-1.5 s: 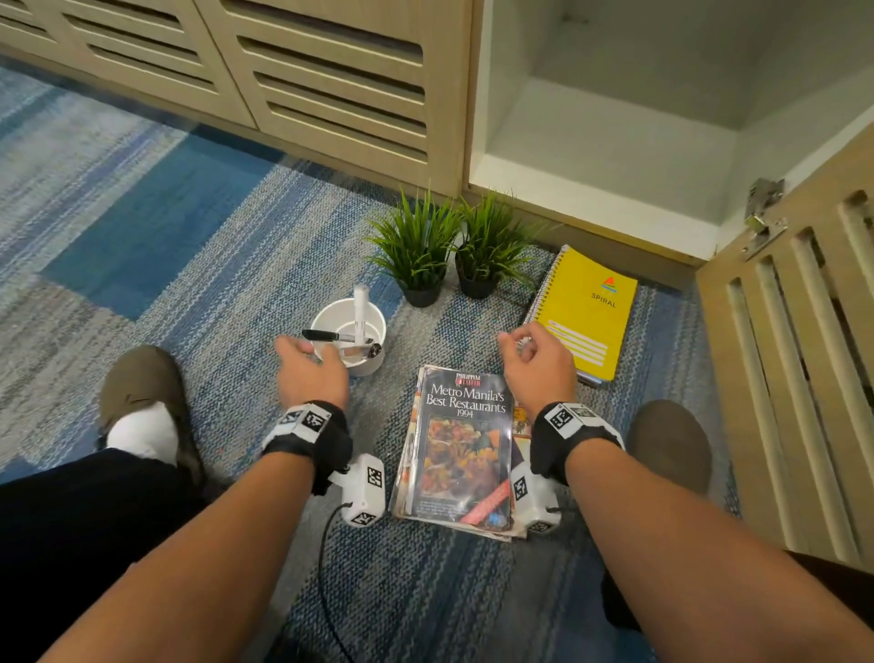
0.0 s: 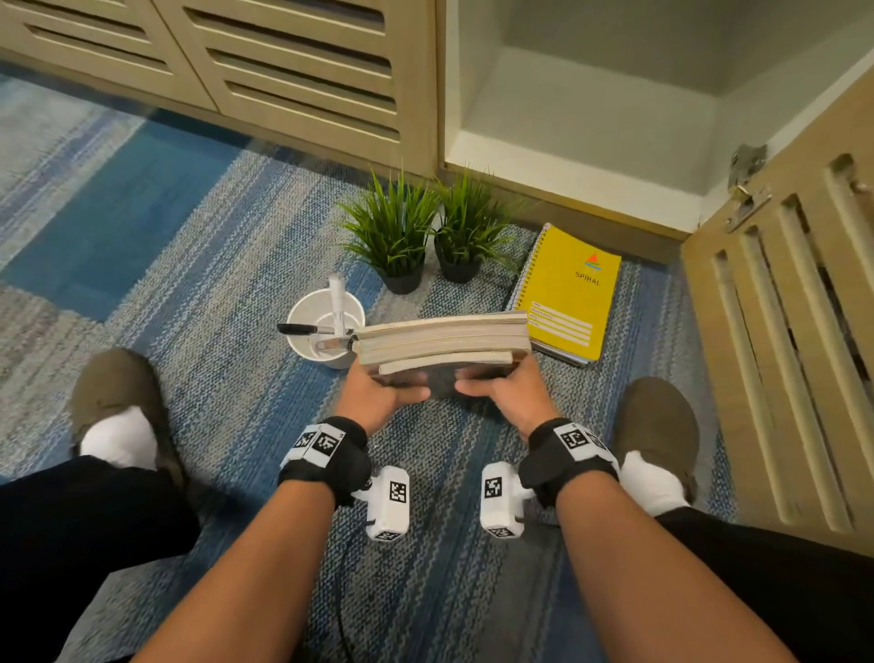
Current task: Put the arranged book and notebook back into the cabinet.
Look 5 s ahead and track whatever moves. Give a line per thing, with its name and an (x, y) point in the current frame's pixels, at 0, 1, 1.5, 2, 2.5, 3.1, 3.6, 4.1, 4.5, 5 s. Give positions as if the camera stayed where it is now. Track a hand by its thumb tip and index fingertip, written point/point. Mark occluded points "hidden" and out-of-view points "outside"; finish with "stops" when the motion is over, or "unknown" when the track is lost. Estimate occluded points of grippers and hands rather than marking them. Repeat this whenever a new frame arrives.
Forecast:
stack of books and magazines: (442, 353) (443, 352) (500, 268) outside outside outside outside outside stops
left hand: (424, 397)/(417, 359) (415, 403)/(411, 373) (464, 314)/(448, 267) outside outside outside outside (647, 22)/outside (542, 314)/(499, 314) (558, 314)/(532, 297)
right hand: (457, 393)/(471, 361) (460, 393)/(475, 365) (526, 312)/(544, 282) outside outside outside outside outside (562, 319)/(606, 329) (578, 320)/(591, 330)

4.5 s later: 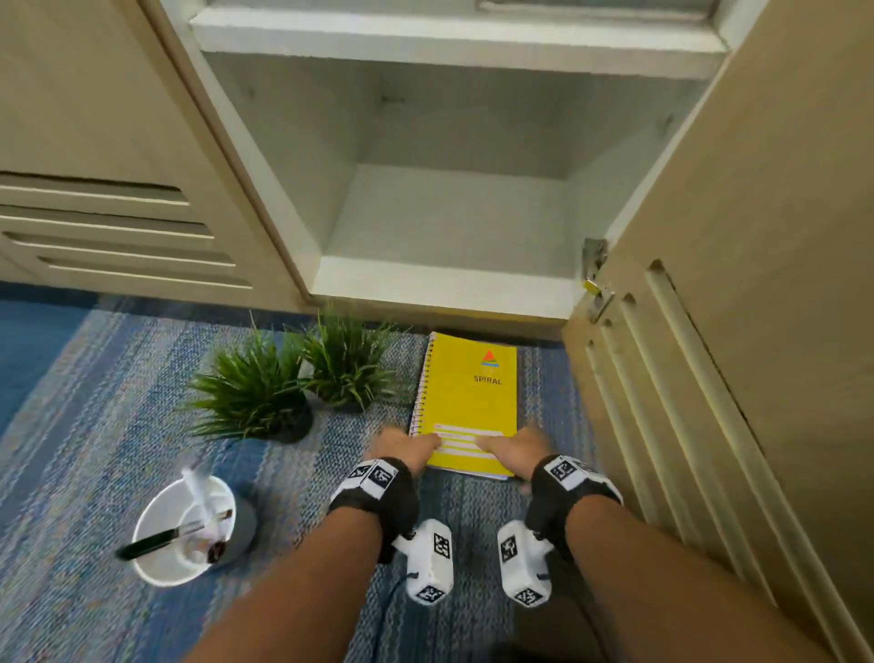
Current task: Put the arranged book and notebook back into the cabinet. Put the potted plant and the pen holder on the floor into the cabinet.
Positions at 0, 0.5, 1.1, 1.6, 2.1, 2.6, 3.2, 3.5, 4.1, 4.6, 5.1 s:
stack of yellow spiral notebooks: (468, 403) (481, 401) (485, 380) (514, 211) (520, 212) (531, 207) (494, 212) stops
small potted grass plant: (255, 394) (255, 394) (255, 394) (255, 394) (255, 394) (255, 394) (255, 394) (255, 394) (245, 365) (256, 344) (320, 196)
small potted grass plant: (347, 366) (347, 366) (347, 366) (347, 366) (347, 366) (347, 366) (347, 366) (347, 366) (340, 344) (356, 301) (446, 168)
left hand: (446, 436)/(405, 439) (461, 433)/(435, 413) (474, 434)/(400, 377) (487, 255)/(474, 241) (500, 249)/(487, 234) (504, 244)/(482, 240) (268, 342)/(238, 363) (299, 498)/(297, 472) (276, 410)/(283, 403) (275, 376)/(274, 378) (376, 242)/(367, 232)
right hand: (469, 434)/(521, 424) (486, 431)/(507, 430) (498, 412)/(479, 393) (539, 219)/(537, 229) (520, 230)/(537, 222) (517, 249)/(522, 235) (405, 285)/(408, 301) (334, 469)/(337, 447) (325, 394)/(321, 382) (376, 332)/(369, 328) (427, 215)/(427, 200)

